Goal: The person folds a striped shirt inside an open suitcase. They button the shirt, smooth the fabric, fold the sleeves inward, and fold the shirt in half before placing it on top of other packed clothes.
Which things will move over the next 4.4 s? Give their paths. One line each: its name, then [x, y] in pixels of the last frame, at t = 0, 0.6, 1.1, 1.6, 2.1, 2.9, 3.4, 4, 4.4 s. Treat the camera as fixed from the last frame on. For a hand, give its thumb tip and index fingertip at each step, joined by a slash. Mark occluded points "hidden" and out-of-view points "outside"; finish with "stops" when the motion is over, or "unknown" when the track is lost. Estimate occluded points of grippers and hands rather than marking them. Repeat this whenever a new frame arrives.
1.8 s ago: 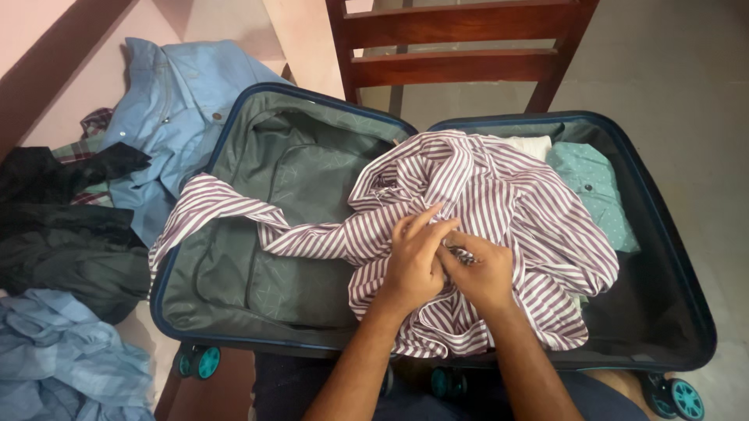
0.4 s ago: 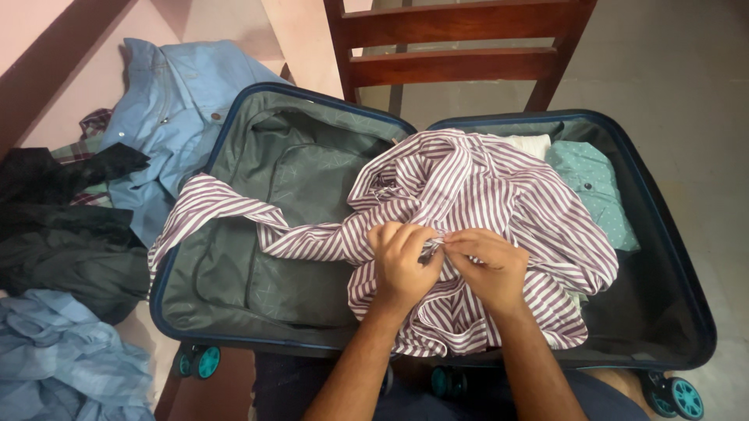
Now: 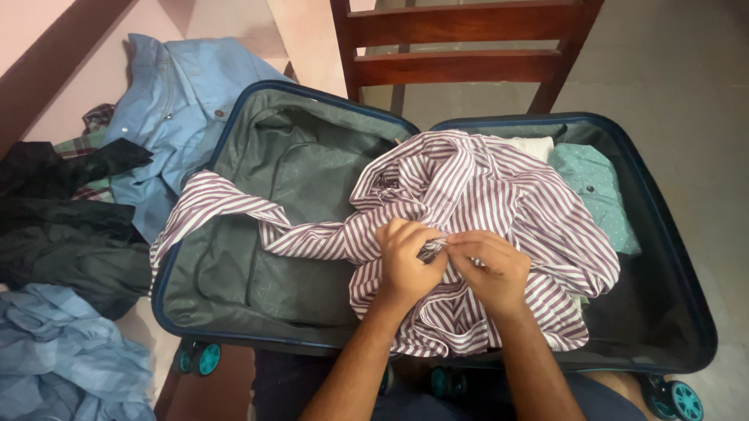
left hand: [445, 249]/[438, 235] [442, 249]/[441, 235] [448, 248]/[444, 238] [449, 251]/[447, 234] [426, 222]/[418, 221] [433, 245]/[435, 231] [433, 231]/[433, 233] stops
right hand: [449, 247]/[453, 244] [451, 247]/[456, 237] [451, 245]/[460, 244] [452, 244]/[459, 241] [454, 262]/[458, 273] [441, 251]/[445, 248] [446, 260]/[438, 240] [443, 241]/[447, 241] [443, 242]/[446, 237]

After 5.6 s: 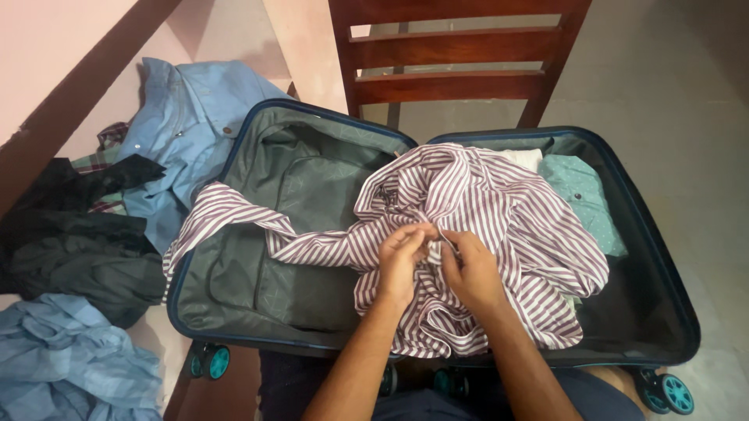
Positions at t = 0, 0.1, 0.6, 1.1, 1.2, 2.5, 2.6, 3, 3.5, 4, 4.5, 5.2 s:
left hand: [420, 232]/[428, 227] [413, 230]/[414, 223] [441, 261]/[420, 244] [393, 221]/[395, 219] [403, 224]/[399, 218] [437, 235]/[437, 235] [432, 234]/[430, 232] [441, 237]/[440, 239] [440, 237]/[431, 236] [441, 239]/[432, 237] [431, 237]/[425, 231] [435, 236]/[427, 236]
right hand: [444, 248]/[445, 232] [452, 241]/[455, 235] [450, 245]/[451, 240] [458, 235]/[461, 236] [455, 237]/[461, 237] [455, 238]/[452, 239] [465, 234]/[462, 234] [452, 240]/[458, 234] [451, 242]/[456, 234] [451, 243]/[454, 236] [443, 246]/[453, 238] [449, 240]/[456, 234]

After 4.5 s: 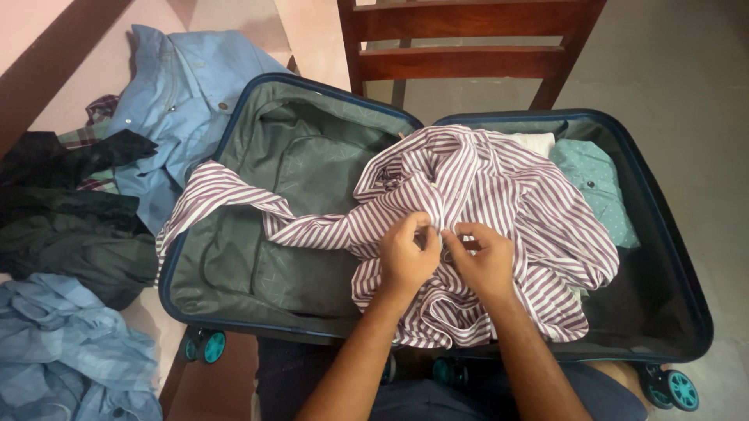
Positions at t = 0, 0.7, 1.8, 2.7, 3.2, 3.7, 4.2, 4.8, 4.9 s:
left hand: [433, 225]/[427, 219] [438, 225]/[429, 224] [440, 227]/[432, 228] [442, 237]/[456, 219] [447, 237]/[449, 219] [444, 235]/[433, 213] [429, 223]/[427, 221] [426, 220]/[429, 228] [432, 223]/[432, 234]
right hand: [446, 234]/[457, 226] [453, 228]/[460, 223] [449, 235]/[457, 228] [445, 241]/[451, 228] [451, 235]/[458, 230] [458, 234]/[469, 233] [443, 254]/[447, 236] [443, 264]/[445, 228] [445, 268]/[445, 231]

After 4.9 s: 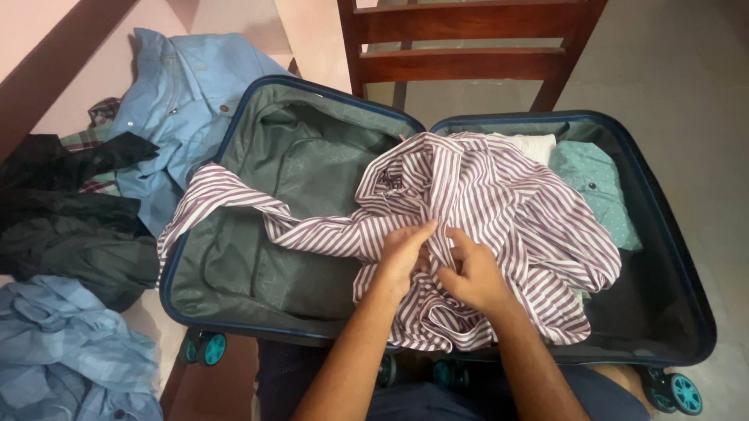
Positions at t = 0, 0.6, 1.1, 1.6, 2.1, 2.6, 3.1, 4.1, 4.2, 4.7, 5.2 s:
left hand: [433, 225]/[432, 236] [430, 220]/[422, 230] [441, 211]/[427, 203] [429, 210]/[423, 214] [429, 213]/[423, 212] [429, 214]/[422, 211] [431, 214]/[422, 214] [437, 228]/[455, 207] [435, 231]/[456, 210] [436, 226]/[436, 209] [438, 223]/[443, 211]
right hand: [445, 269]/[445, 233] [440, 206]/[445, 216] [446, 213]/[453, 204] [438, 222]/[437, 217] [441, 215]/[445, 221] [439, 218]/[439, 217] [437, 219]/[440, 216] [434, 226]/[442, 222] [434, 230]/[443, 228] [439, 222]/[443, 215] [439, 221]/[448, 217]

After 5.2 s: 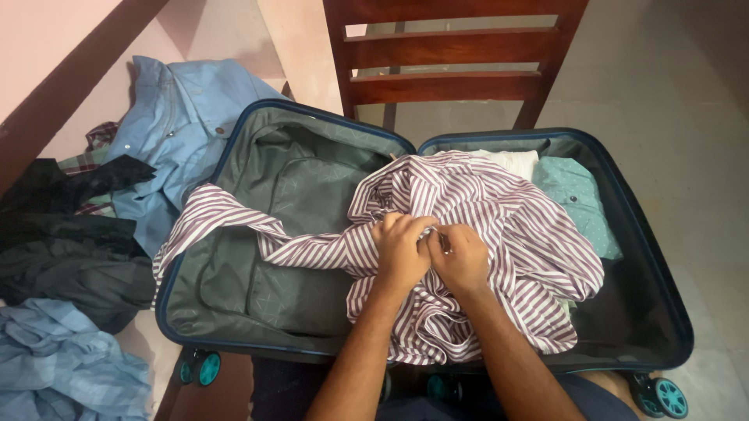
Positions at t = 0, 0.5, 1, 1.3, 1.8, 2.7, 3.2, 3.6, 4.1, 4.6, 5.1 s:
left hand: [431, 235]/[434, 223] [409, 227]/[401, 206] [411, 226]/[409, 225] [412, 232]/[396, 228] [424, 229]/[418, 219] [425, 226]/[420, 218] [427, 225]/[418, 224] [427, 228]/[416, 229] [429, 231]/[419, 233] [410, 227]/[415, 218] [434, 239]/[431, 226]
right hand: [431, 233]/[440, 229] [434, 239]/[443, 239] [425, 256]/[433, 252] [421, 282]/[431, 281] [431, 239]/[427, 225] [432, 228]/[436, 225] [437, 228]/[436, 225] [437, 231]/[440, 224] [435, 232]/[437, 224] [432, 230]/[440, 222] [447, 234]/[446, 229]

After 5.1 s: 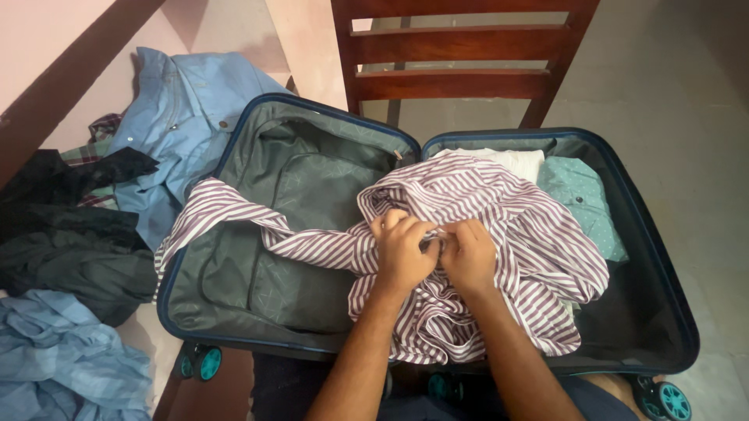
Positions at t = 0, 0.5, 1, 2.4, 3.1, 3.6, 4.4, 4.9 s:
maroon and white striped shirt: [465, 226] [461, 229] [461, 228] [453, 239] [457, 239] stops
left hand: [436, 240]/[433, 226] [438, 244]/[437, 234] [425, 221]/[421, 233] [423, 229]/[418, 229] [437, 234]/[413, 226] [421, 221]/[408, 223] [431, 228]/[422, 230] [431, 228]/[425, 221]
right hand: [450, 235]/[448, 230] [444, 239]/[448, 236] [421, 260]/[426, 258] [460, 226]/[463, 213] [489, 213]/[483, 223] [449, 230]/[447, 228] [444, 226]/[445, 226] [442, 226]/[446, 229]

